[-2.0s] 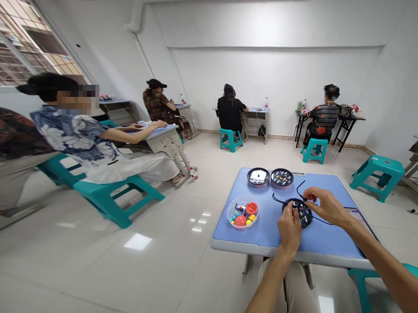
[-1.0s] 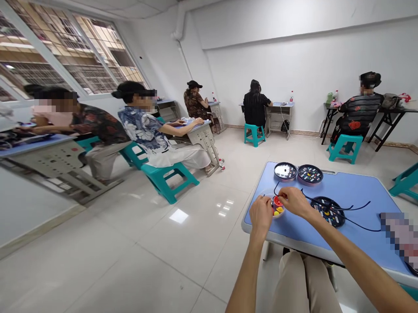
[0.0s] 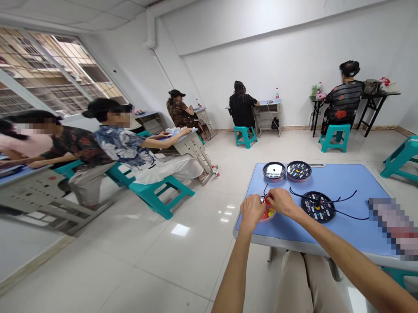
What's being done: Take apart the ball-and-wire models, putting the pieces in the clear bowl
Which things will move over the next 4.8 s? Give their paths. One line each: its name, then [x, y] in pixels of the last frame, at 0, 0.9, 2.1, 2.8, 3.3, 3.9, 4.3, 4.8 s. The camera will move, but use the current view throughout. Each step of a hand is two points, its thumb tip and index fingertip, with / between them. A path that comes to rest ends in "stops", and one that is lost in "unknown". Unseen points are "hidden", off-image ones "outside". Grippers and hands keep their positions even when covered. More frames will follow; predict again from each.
black wire: [265, 190] [258, 191] [257, 191] [260, 195] [262, 200] [263, 205] [280, 217] [260, 204]
left hand: [259, 204]/[261, 206] [263, 203]/[267, 205] [262, 199]/[262, 199] [259, 206]/[259, 204] [259, 195]/[261, 197] [256, 198]/[257, 205] [236, 195]/[242, 199] [256, 204]/[254, 207]
right hand: [272, 198]/[269, 201] [263, 196]/[264, 204] [260, 194]/[261, 200] [268, 196]/[269, 203] [262, 204]/[264, 208] [263, 205]/[267, 217] [275, 212]/[280, 223] [262, 207]/[266, 204]

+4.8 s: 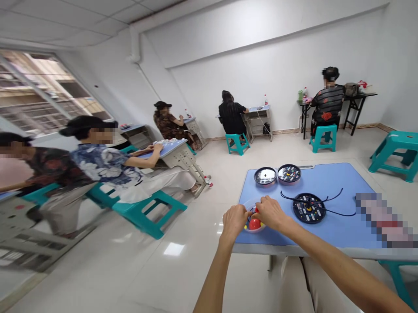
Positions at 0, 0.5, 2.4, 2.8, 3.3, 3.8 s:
black wire: [287, 197] [287, 197] hidden [253, 213] hidden hidden
black wire: hidden hidden hidden [286, 196] [286, 196] [304, 198]
left hand: [248, 212]/[246, 215] [303, 208]/[305, 202] [239, 242]/[242, 240] [247, 213]/[247, 210] [291, 211]/[294, 208] [305, 207]/[306, 198]
right hand: [254, 215]/[258, 211] [316, 196]/[310, 196] unknown

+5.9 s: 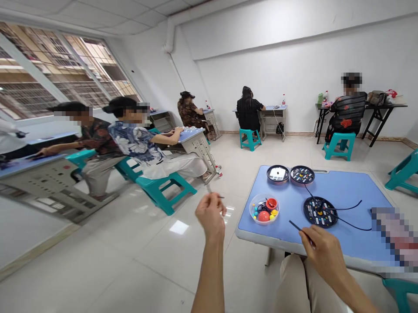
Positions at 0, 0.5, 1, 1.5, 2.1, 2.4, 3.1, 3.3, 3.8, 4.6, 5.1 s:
black wire: [296, 226] [262, 199] hidden hidden hidden hidden hidden hidden hidden hidden hidden
black wire: [308, 190] [308, 190] [308, 190] [308, 190] [311, 189] [311, 190] [317, 188] [313, 189] [279, 230] [263, 200] hidden
left hand: [225, 192]/[226, 199] [255, 203]/[258, 209] [281, 199]/[283, 202] [316, 210]/[319, 209] [317, 209]/[322, 212] [312, 200]/[316, 199] [321, 206]/[325, 208] [315, 201]/[314, 195] [248, 204]/[249, 212] [264, 200]/[262, 205] [318, 215]/[321, 209]
right hand: [299, 228]/[298, 236] [265, 205]/[268, 207] [323, 188]/[319, 192] [326, 208]/[324, 209] [329, 205]/[327, 208] [328, 208]/[325, 211] [326, 195]/[324, 198] [330, 199]/[326, 202] [291, 239]/[293, 254] [302, 203]/[299, 202] [326, 207]/[324, 211]

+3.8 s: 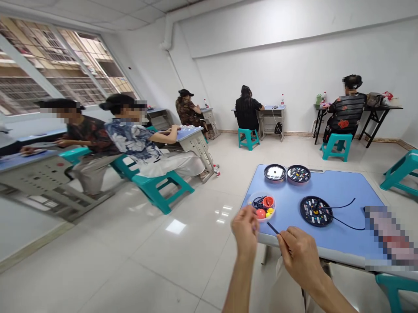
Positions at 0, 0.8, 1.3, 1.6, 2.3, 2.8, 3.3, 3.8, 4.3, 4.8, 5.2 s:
black wire: [273, 229] [259, 200] hidden hidden hidden hidden hidden hidden hidden hidden hidden
black wire: [349, 226] [349, 226] [349, 226] [349, 226] [356, 210] [301, 208] [281, 212] [268, 187] [256, 202] stops
left hand: [244, 203]/[244, 212] [259, 201]/[258, 205] [312, 215]/[315, 210] [312, 212]/[315, 212] [309, 204]/[308, 198] [275, 210]/[278, 211] [271, 235]/[274, 229] [239, 244]/[243, 241] [243, 210]/[246, 211] [247, 208]/[249, 208] [252, 210]/[256, 209]
right hand: [284, 238]/[286, 252] [296, 203]/[293, 202] [320, 208]/[318, 211] [320, 206]/[319, 209] [313, 205]/[306, 207] [310, 228]/[305, 227] [283, 208]/[282, 218] [274, 192]/[277, 201] [263, 205]/[266, 207] [265, 197]/[263, 200] [274, 190]/[272, 194]

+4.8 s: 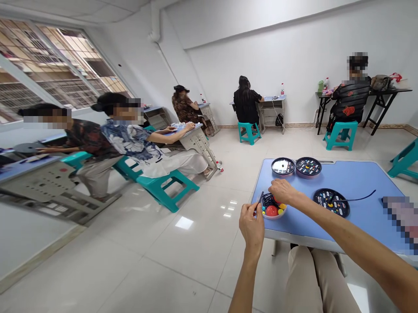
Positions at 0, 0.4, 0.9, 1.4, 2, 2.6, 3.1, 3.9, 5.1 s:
black wire: [362, 198] [362, 198] [362, 198] [368, 200] [367, 191] [383, 182] [335, 192] [338, 246] [271, 197]
left hand: [258, 204]/[261, 203] [264, 205]/[268, 203] [312, 209]/[317, 207] [328, 200]/[332, 200] [327, 200]/[331, 201] [335, 196]/[332, 186] [312, 207]/[315, 206] [326, 263]/[335, 258] [254, 206]/[256, 206]
right hand: [276, 191]/[273, 194] [286, 183]/[284, 188] [341, 192]/[334, 189] [340, 198]/[335, 200] [340, 195]/[333, 197] [350, 188]/[342, 191] [354, 208]/[345, 203] [346, 221]/[339, 231] [281, 194]/[278, 195]

